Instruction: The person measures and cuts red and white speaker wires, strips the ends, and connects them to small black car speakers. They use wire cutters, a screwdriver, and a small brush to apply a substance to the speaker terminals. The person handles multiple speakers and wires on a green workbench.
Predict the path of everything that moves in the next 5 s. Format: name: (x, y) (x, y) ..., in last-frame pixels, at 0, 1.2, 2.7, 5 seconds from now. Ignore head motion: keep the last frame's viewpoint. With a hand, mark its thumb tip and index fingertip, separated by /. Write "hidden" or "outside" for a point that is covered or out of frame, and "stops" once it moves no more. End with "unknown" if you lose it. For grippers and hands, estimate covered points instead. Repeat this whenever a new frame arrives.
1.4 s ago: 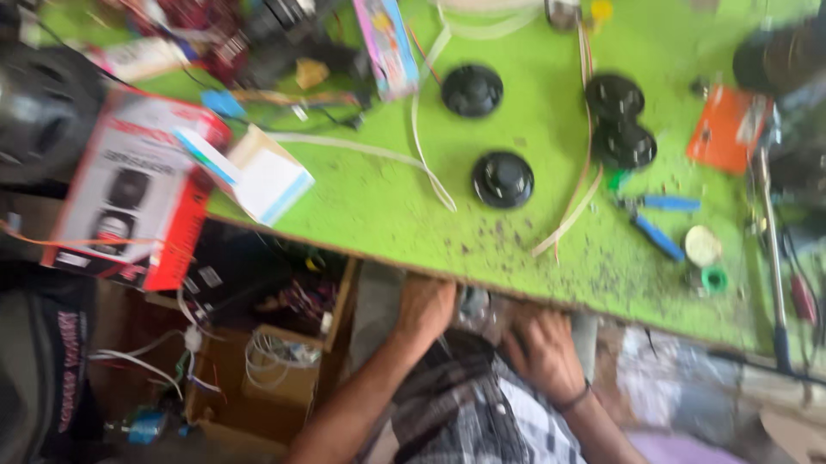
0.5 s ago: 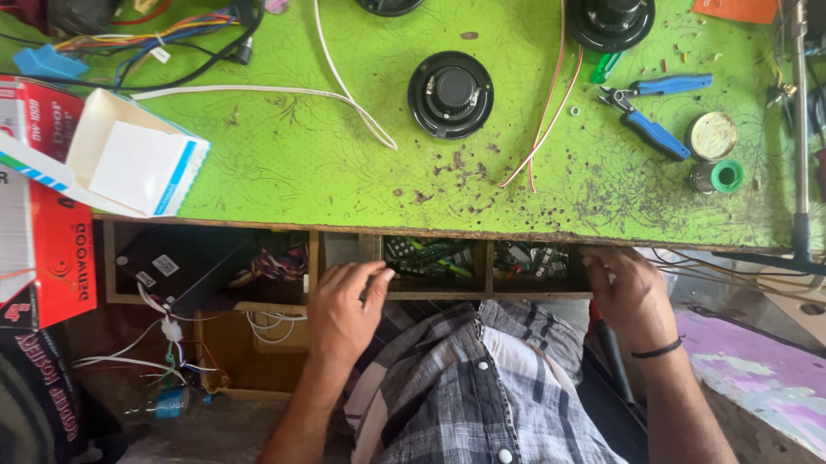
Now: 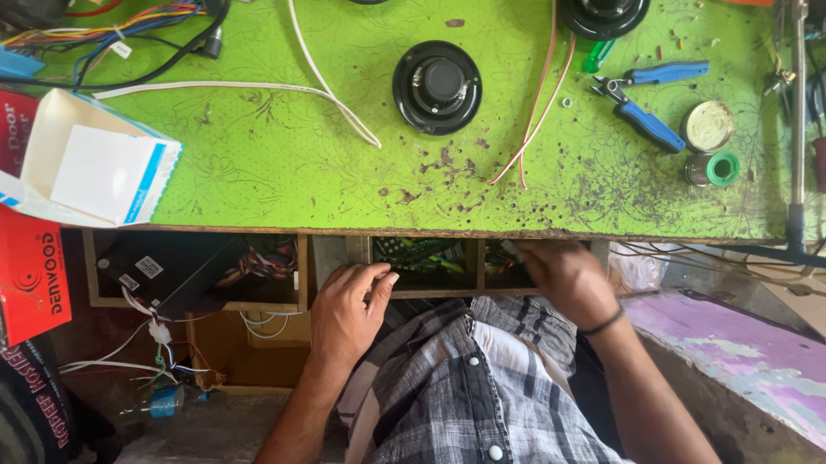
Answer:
left hand: (394, 275)/(385, 266) (349, 257)/(345, 247) (136, 115)/(109, 91) outside
right hand: (525, 261)/(518, 248) (418, 264)/(425, 230) (586, 206)/(591, 200) unknown

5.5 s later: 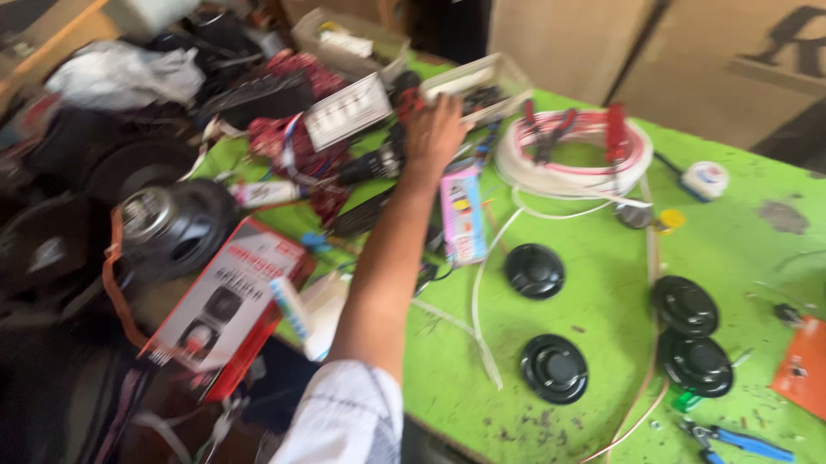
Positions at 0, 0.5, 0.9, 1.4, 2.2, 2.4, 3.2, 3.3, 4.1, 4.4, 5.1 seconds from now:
left hand: (477, 118)/(459, 82) (586, 424)/(557, 352) outside outside/(446, 454) outside/(450, 456) outside outside outside outside outside outside/(473, 459)

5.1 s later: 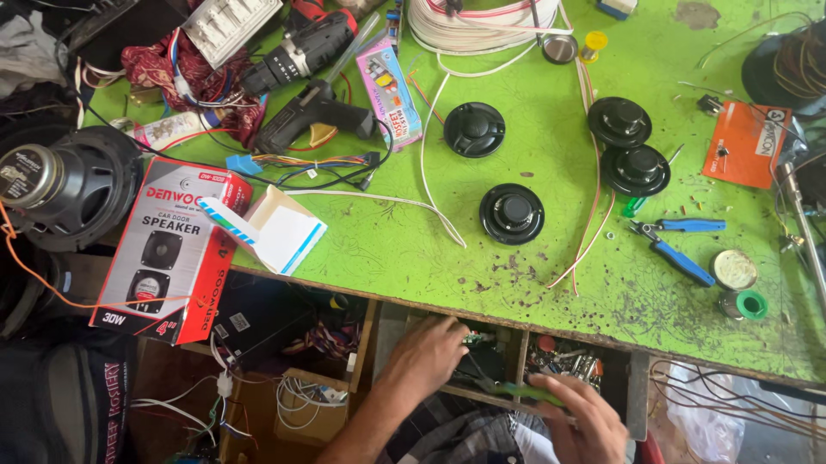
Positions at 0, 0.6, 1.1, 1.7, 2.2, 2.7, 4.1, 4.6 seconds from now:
green and blue toothbrush: (532, 393) (559, 383) (611, 414) (600, 399) (576, 385) (559, 376) stops
clear plastic box of small components: hidden hidden outside outside outside outside (680, 307) (715, 256)
left hand: (466, 352)/(464, 330) (480, 367)/(482, 350) (488, 386)/(485, 375) (467, 379)/(468, 367) (473, 375)/(467, 362) (478, 379)/(467, 362) (476, 378)/(471, 361) (476, 400)/(472, 377)
right hand: (537, 399)/(549, 377) (583, 371)/(593, 349) (649, 409)/(668, 394) (620, 410)/(640, 391) (604, 411)/(616, 384) (764, 316)/(765, 322) (653, 372)/(671, 364) (772, 304)/(791, 302)

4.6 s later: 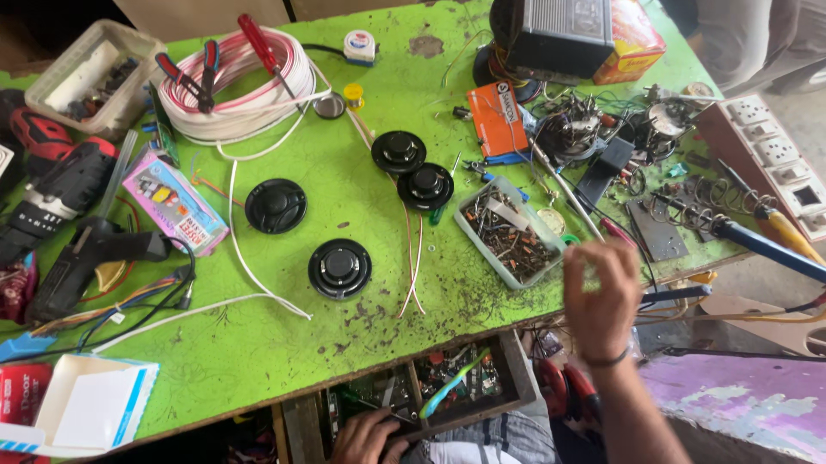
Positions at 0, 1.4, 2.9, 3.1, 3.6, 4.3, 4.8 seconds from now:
left hand: (407, 439)/(396, 419) (386, 430)/(380, 417) (391, 431)/(387, 420) (393, 429)/(388, 416) (394, 432)/(387, 418) (392, 328)/(397, 313) (389, 327)/(398, 322)
right hand: (558, 252)/(568, 245) (552, 224)/(550, 219) (587, 215)/(664, 184) (560, 219)/(568, 206) (523, 243)/(525, 238) (413, 329)/(406, 317) (408, 340)/(404, 327)

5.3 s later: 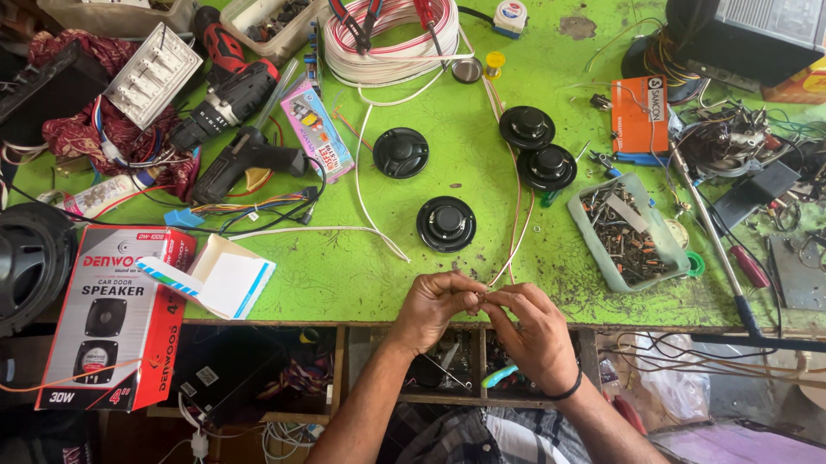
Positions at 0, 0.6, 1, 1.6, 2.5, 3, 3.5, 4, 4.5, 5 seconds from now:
tiny capacitor with wire leads: (480, 299) (486, 297) (483, 301) (488, 305) (494, 311) (497, 312) (497, 308) (500, 314) (487, 289) (416, 252)
left hand: (475, 299)/(482, 292) (480, 301)/(486, 296) (481, 303)/(488, 300) (483, 309)/(494, 301) (493, 314)/(496, 316) (498, 317)/(502, 317) (494, 315)/(494, 313) (500, 320)/(498, 318) (480, 297)/(481, 292) (422, 260)/(423, 254)
right hand: (489, 312)/(489, 296) (505, 299)/(511, 290) (486, 319)/(485, 289) (486, 320)/(490, 293) (499, 319)/(495, 294) (504, 318)/(500, 300) (511, 305)/(509, 288) (506, 312)/(506, 313) (493, 283)/(494, 273) (457, 247)/(479, 208)

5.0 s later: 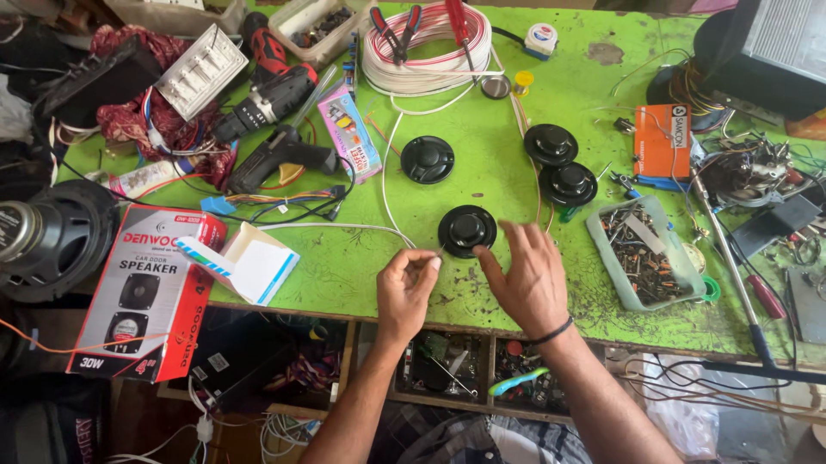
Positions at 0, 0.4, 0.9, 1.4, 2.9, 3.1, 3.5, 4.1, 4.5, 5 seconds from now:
small round black speaker: (467, 231) (467, 233) (458, 249) stops
left hand: (440, 264)/(441, 258) (453, 254)/(451, 253) (460, 282)/(450, 284) (458, 280)/(448, 278) (459, 279)/(450, 279) (459, 280)/(450, 280) (455, 277)/(448, 275) (450, 279)/(444, 278) (453, 278)/(447, 275) (461, 278)/(452, 274)
right hand: (475, 254)/(500, 218) (470, 257)/(480, 222) (485, 263)/(478, 248) (480, 272)/(473, 255) (472, 274)/(474, 256) (472, 275)/(473, 259) (471, 276)/(471, 260) (478, 273)/(471, 262) (468, 276)/(470, 261) (469, 272)/(473, 260)

